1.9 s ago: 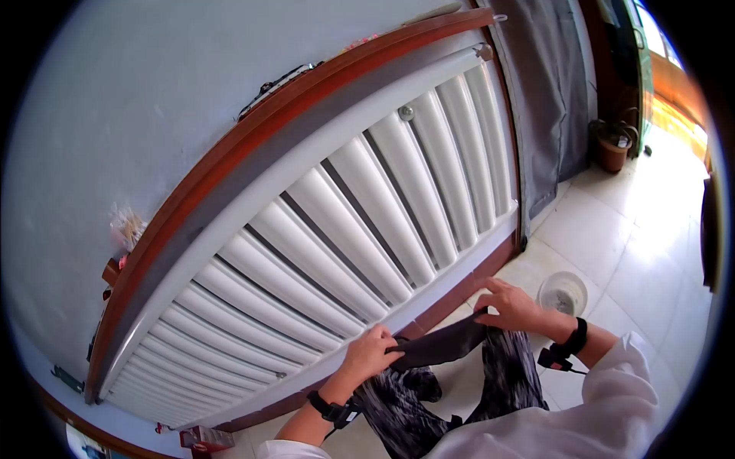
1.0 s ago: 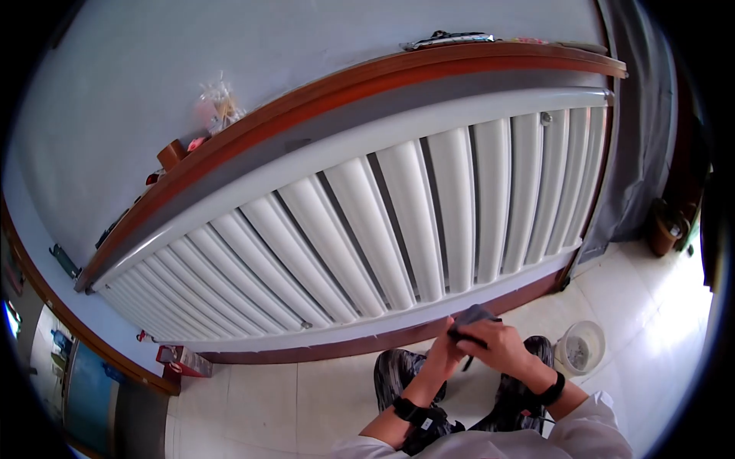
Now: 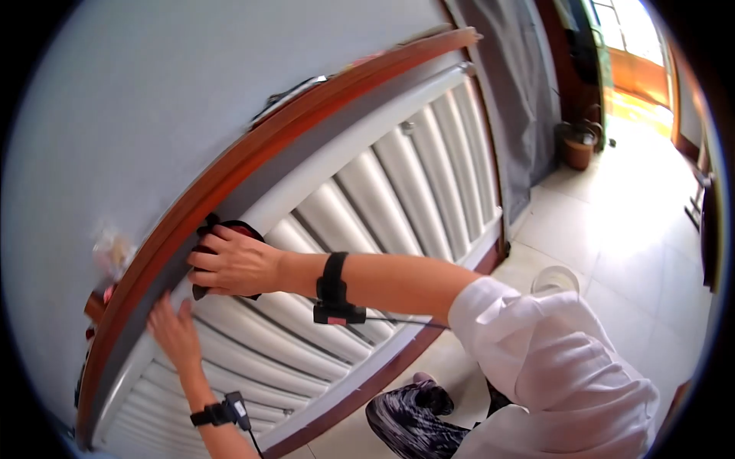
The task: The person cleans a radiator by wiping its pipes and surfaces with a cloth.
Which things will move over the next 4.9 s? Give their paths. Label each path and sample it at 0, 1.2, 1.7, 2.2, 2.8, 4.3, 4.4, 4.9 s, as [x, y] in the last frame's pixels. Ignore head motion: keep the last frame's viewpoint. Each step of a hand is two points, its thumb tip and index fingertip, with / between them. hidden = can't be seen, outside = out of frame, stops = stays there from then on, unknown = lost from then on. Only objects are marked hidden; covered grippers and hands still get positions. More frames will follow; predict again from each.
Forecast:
dark gray cleaning cloth: [227, 255] [456, 187] [458, 187] [447, 158] [444, 132] [446, 144] [445, 146] [444, 136]
left hand: [184, 301]/[165, 290] [238, 270]/[212, 243] [247, 264]/[212, 246] [247, 262]/[214, 248] [244, 265]/[210, 251] stops
right hand: [213, 293]/[199, 276] [443, 195]/[452, 167] [449, 201]/[453, 174] [445, 174]/[442, 158] [444, 136]/[446, 117] [445, 151]/[439, 125] [445, 152]/[439, 126] [444, 142]/[441, 113]

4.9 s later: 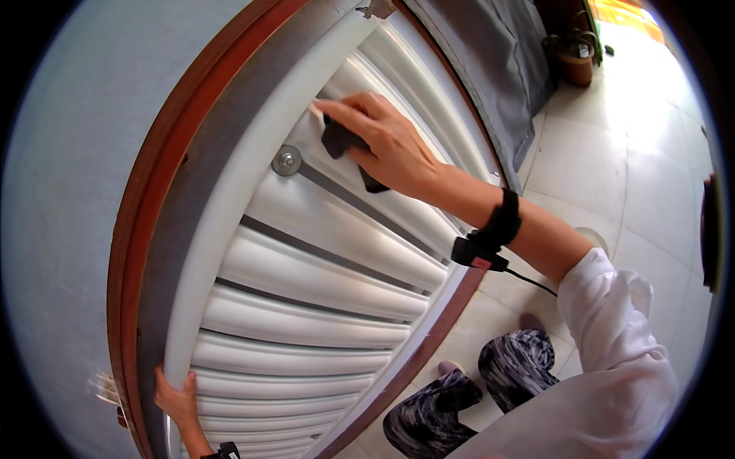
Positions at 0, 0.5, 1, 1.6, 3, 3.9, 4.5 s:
dark gray cleaning cloth: [346, 140] [375, 157] [453, 193] [386, 68] [425, 179] [397, 212] [468, 248]
right hand: [354, 145]/[322, 107] [377, 178]/[362, 141] [439, 197]/[460, 170] [358, 54]/[392, 27] [404, 207]/[414, 167] [384, 247]/[383, 208] [473, 254]/[467, 235]

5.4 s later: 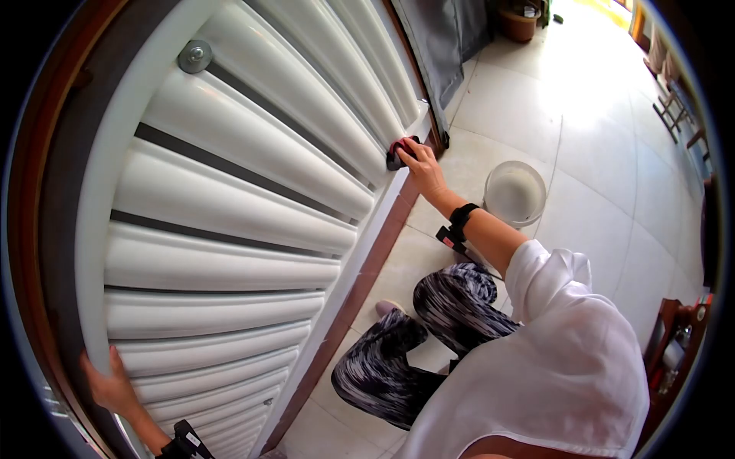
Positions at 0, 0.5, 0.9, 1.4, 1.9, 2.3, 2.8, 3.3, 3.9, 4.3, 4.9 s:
dark gray cleaning cloth: [401, 151] [376, 74] [316, 102] [415, 158] [391, 181] [344, 268] [239, 107] [344, 178] [367, 237] [315, 95] [364, 248]
left hand: [107, 348]/[83, 349] [109, 342]/[84, 344] [106, 344]/[79, 345] [104, 345]/[80, 346] [107, 342]/[82, 343] [113, 338]/[85, 333] [110, 336]/[87, 345] [112, 336]/[87, 327] [113, 332]/[87, 336] [97, 349]/[100, 319] [113, 332]/[87, 336]
right hand: [412, 163]/[398, 148] [371, 67]/[369, 35] [313, 135]/[308, 96] [430, 161]/[418, 146] [389, 203]/[395, 176] [343, 295]/[350, 261] [244, 134]/[229, 84] [337, 203]/[333, 181] [376, 217]/[367, 216] [315, 124]/[305, 91] [359, 257]/[355, 245]

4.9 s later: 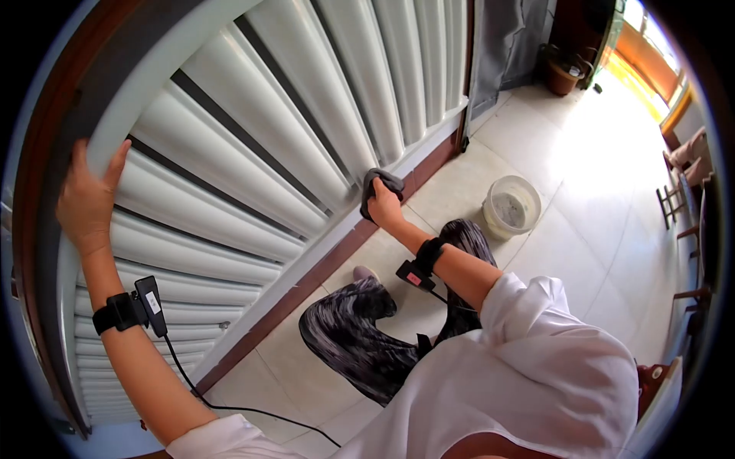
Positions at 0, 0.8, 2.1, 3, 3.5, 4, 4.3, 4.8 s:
dark gray cleaning cloth: [380, 189] [390, 274] [387, 272] [394, 174] [376, 198] outside [388, 118] [381, 193]
left hand: [122, 149]/[86, 147] [366, 273]/[367, 269] [382, 248]/[382, 250] [472, 351]/[500, 319] [482, 355]/[498, 328] [115, 158]/[85, 117] [122, 174]/[101, 138] [125, 159]/[104, 128]
right hand: [373, 196]/[373, 184] [402, 248]/[387, 247] [389, 260]/[375, 254] [396, 171]/[399, 158] [377, 188]/[374, 174] [335, 29]/[330, 1] [381, 140]/[369, 121] [386, 180]/[375, 171]

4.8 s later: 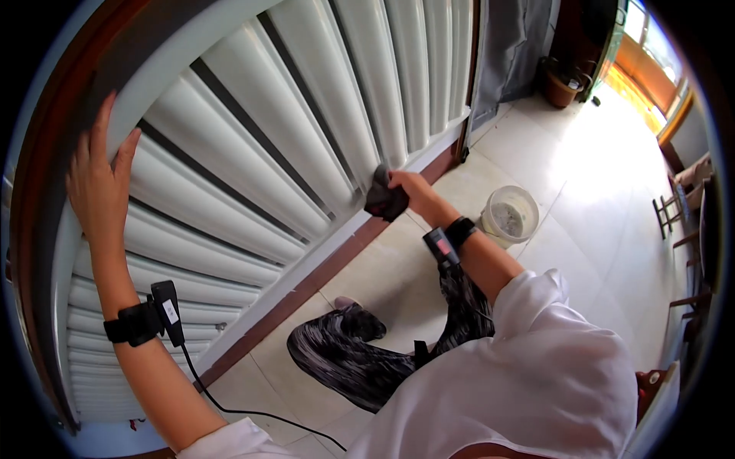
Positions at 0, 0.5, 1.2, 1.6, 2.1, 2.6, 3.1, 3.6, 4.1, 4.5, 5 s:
dark gray cleaning cloth: [385, 195] [340, 67] [415, 162] [408, 165] [322, 254] [350, 263] [361, 266] [377, 268] [281, 225] [220, 107] [312, 233]
left hand: [132, 136]/[115, 100] [127, 135]/[115, 102] [122, 138]/[106, 107] [123, 141]/[106, 110] [154, 135]/[131, 96] [331, 270]/[314, 256] [347, 267]/[343, 261] [338, 261]/[324, 254] [281, 232]/[264, 221] [238, 125]/[214, 94] [315, 246]/[321, 221]
right hand: [391, 182]/[379, 173] [334, 103]/[311, 84] [428, 151]/[428, 141] [400, 165]/[417, 148] [326, 238]/[322, 233] [350, 247]/[339, 251] [364, 267]/[353, 239] [371, 261]/[378, 255] [407, 185]/[388, 195] [402, 194]/[396, 206] [395, 198]/[398, 214]

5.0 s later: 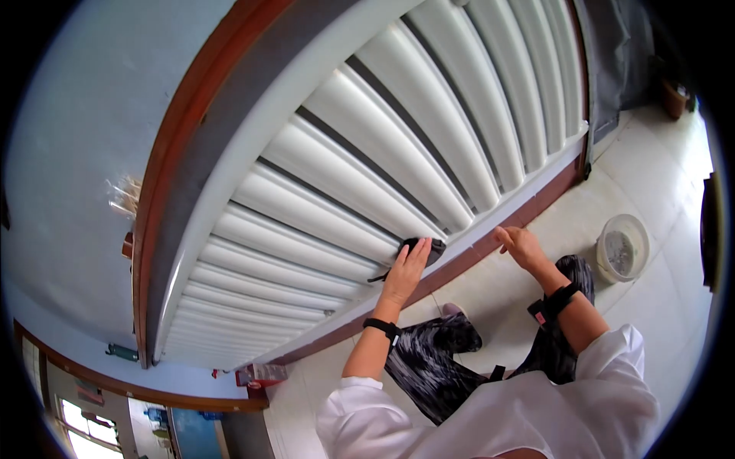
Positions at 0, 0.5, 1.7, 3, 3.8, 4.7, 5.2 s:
dark gray cleaning cloth: [419, 251] [342, 129] [459, 216] [510, 230] [434, 191] [368, 158] [345, 143]
left hand: [420, 263]/[428, 242] [360, 148]/[336, 116] [462, 229]/[465, 208] [471, 275]/[467, 257] [370, 325]/[385, 308] stops
right hand: [500, 228]/[503, 242] [499, 234]/[502, 243] [497, 241]/[501, 244] [505, 217]/[509, 197] [454, 201]/[420, 207] [386, 162]/[353, 160] [371, 157]/[339, 151]

